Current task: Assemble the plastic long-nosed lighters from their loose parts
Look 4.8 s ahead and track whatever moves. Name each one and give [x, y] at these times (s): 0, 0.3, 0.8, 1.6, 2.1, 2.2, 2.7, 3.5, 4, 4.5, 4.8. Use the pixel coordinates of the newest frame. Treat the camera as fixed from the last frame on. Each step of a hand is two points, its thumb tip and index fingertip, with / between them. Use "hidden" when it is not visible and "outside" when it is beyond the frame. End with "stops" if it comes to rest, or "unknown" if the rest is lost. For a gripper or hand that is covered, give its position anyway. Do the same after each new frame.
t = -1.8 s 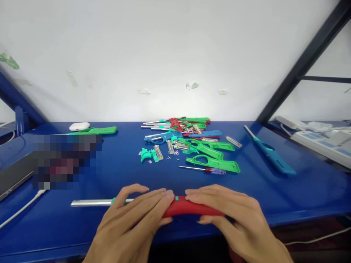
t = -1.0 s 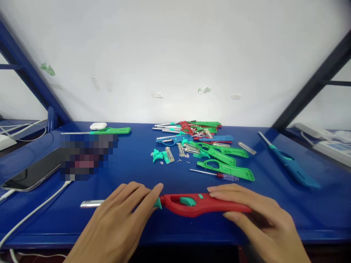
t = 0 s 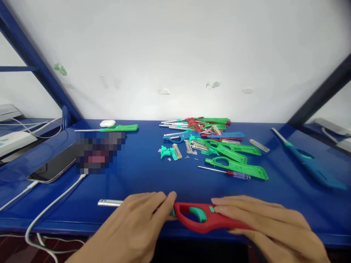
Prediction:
red long-nosed lighter: [185, 214] [189, 213] [186, 200] [181, 202] [178, 199] [178, 199] [177, 199] [169, 201] [164, 200] [168, 205] [168, 205]
small screwdriver with purple and red handle: [227, 172] [227, 172] [227, 172] [227, 172] [234, 169] [237, 174] [240, 154] [200, 150] [208, 164] [202, 176] [202, 177]
left hand: [143, 212]/[176, 199] [149, 209]/[181, 197] [164, 198]/[185, 187] [162, 209]/[192, 189] [173, 212]/[203, 196] [175, 211]/[204, 197] [186, 210]/[204, 197] [165, 203]/[192, 195] [174, 198]/[186, 180] [179, 194]/[185, 192] [184, 193]/[190, 197]
right hand: [235, 226]/[218, 210] [233, 224]/[217, 207] [230, 211]/[209, 196] [233, 175]/[231, 171] [242, 169]/[240, 170] [243, 171]/[240, 172] [239, 158]/[233, 160] [196, 155]/[199, 160] [191, 177]/[192, 183] [187, 202]/[186, 197] [184, 202]/[190, 197]

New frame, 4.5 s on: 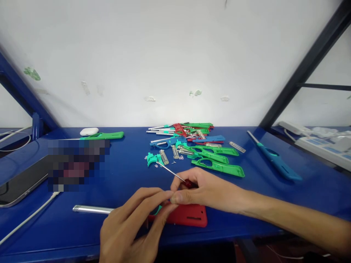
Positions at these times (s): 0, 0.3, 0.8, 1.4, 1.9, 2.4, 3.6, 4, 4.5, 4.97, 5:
small screwdriver with purple and red handle: [184, 181] [184, 182] [185, 179] [187, 178] [187, 177] [219, 210] [207, 195] [207, 193] [205, 190] stops
left hand: [164, 202]/[170, 199] [168, 200]/[174, 204] [168, 201]/[174, 206] [163, 202]/[169, 204] [162, 204]/[172, 198] [175, 216]/[187, 204] [173, 216]/[185, 203] stops
right hand: [171, 209]/[172, 204] [168, 210]/[175, 204] [170, 198]/[173, 202] [168, 200]/[173, 200] [171, 196]/[180, 194] [208, 206]/[208, 214] [197, 205]/[208, 211] [195, 207]/[213, 206] [193, 206]/[211, 204] stops

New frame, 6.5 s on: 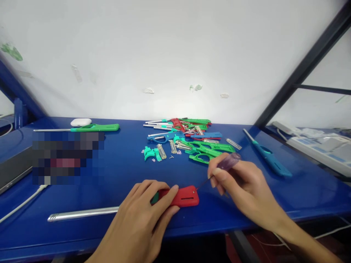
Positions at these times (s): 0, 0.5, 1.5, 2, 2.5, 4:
small screwdriver with purple and red handle: [218, 170] [203, 174] [207, 178] [207, 179] [207, 177] [208, 181]
right hand: [211, 167]/[216, 186] [198, 179]/[191, 160] [207, 172]/[203, 163] [212, 172]/[206, 168] [210, 171]/[202, 165] [215, 169]/[202, 167]

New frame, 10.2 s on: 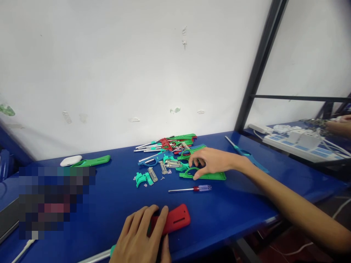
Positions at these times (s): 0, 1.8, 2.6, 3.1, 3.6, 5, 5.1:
green lighter shell half: [199, 162] [196, 157] [197, 157] [193, 152] [193, 154] [183, 162] [177, 173]
green lighter shell half: [197, 149] [201, 154] [200, 155] [196, 152] [195, 152] [185, 159] [179, 169]
right hand: [192, 178]/[192, 169] [200, 162]/[196, 156] [201, 163]/[197, 157] [199, 158]/[195, 152] [197, 159]/[195, 154] [190, 166]/[192, 163] [185, 176]/[187, 172]

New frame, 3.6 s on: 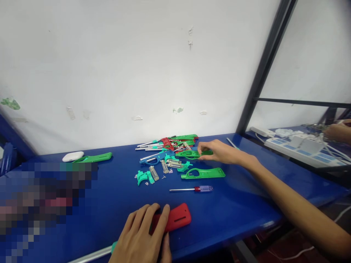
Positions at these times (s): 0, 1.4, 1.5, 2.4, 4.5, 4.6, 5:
red long-nosed lighter: hidden [146, 232] [146, 232] [146, 234] [195, 147] [199, 147] [221, 160]
green lighter shell half: [195, 154] [185, 162] [179, 172] [175, 197] [173, 199] [173, 199] [171, 201]
green lighter shell half: [197, 153] [187, 159] [181, 168] [182, 162] [178, 181] stops
right hand: [199, 159]/[196, 154] [192, 166]/[194, 163] [187, 176]/[189, 172] [184, 168]/[188, 167] [217, 138]/[227, 150] [227, 138]/[237, 152] [243, 156]/[253, 170]

